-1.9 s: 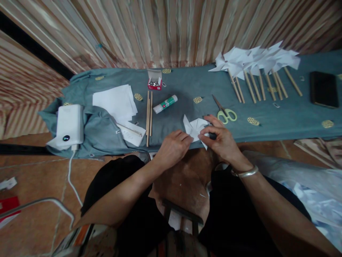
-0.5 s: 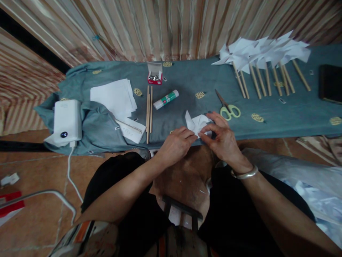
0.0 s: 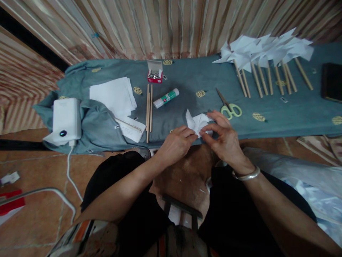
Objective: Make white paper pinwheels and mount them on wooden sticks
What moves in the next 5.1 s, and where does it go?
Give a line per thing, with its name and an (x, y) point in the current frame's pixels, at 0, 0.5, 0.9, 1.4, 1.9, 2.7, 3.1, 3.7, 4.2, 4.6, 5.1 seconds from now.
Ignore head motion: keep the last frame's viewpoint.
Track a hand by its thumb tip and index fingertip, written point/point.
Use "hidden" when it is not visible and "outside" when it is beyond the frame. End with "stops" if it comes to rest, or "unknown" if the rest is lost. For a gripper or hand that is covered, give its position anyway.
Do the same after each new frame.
left hand: (195, 141)/(197, 139) (194, 141)/(196, 138) (194, 141)/(198, 138) (194, 140)/(197, 138) (195, 140)/(198, 138) (195, 140)/(196, 139) (195, 139)/(197, 138) (194, 139)/(196, 138) (194, 134)/(194, 132) (187, 123)/(187, 120) (197, 121)/(194, 116)
right hand: (201, 132)/(201, 133) (201, 135)/(203, 134) (200, 136)/(203, 133) (200, 136)/(201, 132) (201, 137)/(198, 135) (201, 137)/(198, 132) (206, 136)/(196, 129) (204, 137)/(192, 127) (200, 138)/(193, 129) (201, 133)/(194, 130) (203, 134)/(193, 126)

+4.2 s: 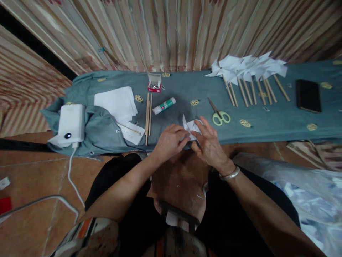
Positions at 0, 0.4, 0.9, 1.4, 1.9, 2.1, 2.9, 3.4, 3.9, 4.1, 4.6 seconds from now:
white paper pinwheel: (191, 129) (190, 129) (191, 126) (192, 122) (194, 124) (195, 123) (192, 120) (183, 116) (168, 107) (172, 98) (192, 104)
left hand: (189, 138)/(190, 136) (183, 128)/(183, 125) (191, 125)/(188, 122) (195, 129)/(190, 118) (196, 127)/(192, 118) (197, 127)/(192, 117) (192, 122)/(188, 111) (183, 118)/(179, 107) (170, 109)/(165, 102) (174, 100)/(167, 96) (197, 108)/(187, 101)
right hand: (194, 141)/(188, 133) (196, 137)/(190, 135) (197, 138)/(187, 130) (199, 139)/(191, 127) (207, 133)/(200, 122) (211, 123)/(212, 110) (190, 123)/(196, 113) (188, 116)/(193, 110) (196, 112)/(197, 108) (197, 112)/(197, 107) (217, 117)/(210, 111)

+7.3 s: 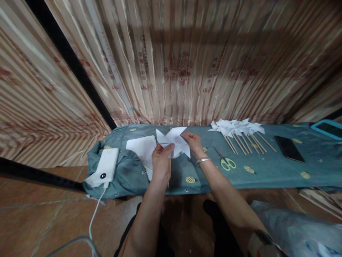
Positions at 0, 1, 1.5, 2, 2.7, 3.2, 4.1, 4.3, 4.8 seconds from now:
white paper pinwheel: (173, 143) (199, 153) (201, 155) (206, 154) (216, 159) (214, 160) stops
left hand: (176, 144)/(170, 142) (201, 155)/(194, 149) (204, 157)/(195, 150) (208, 157)/(199, 150) (224, 165)/(214, 156) stops
right hand: (182, 131)/(181, 133) (206, 166)/(203, 167) (208, 167)/(205, 169) (224, 160)/(223, 160) (221, 168)/(220, 167) stops

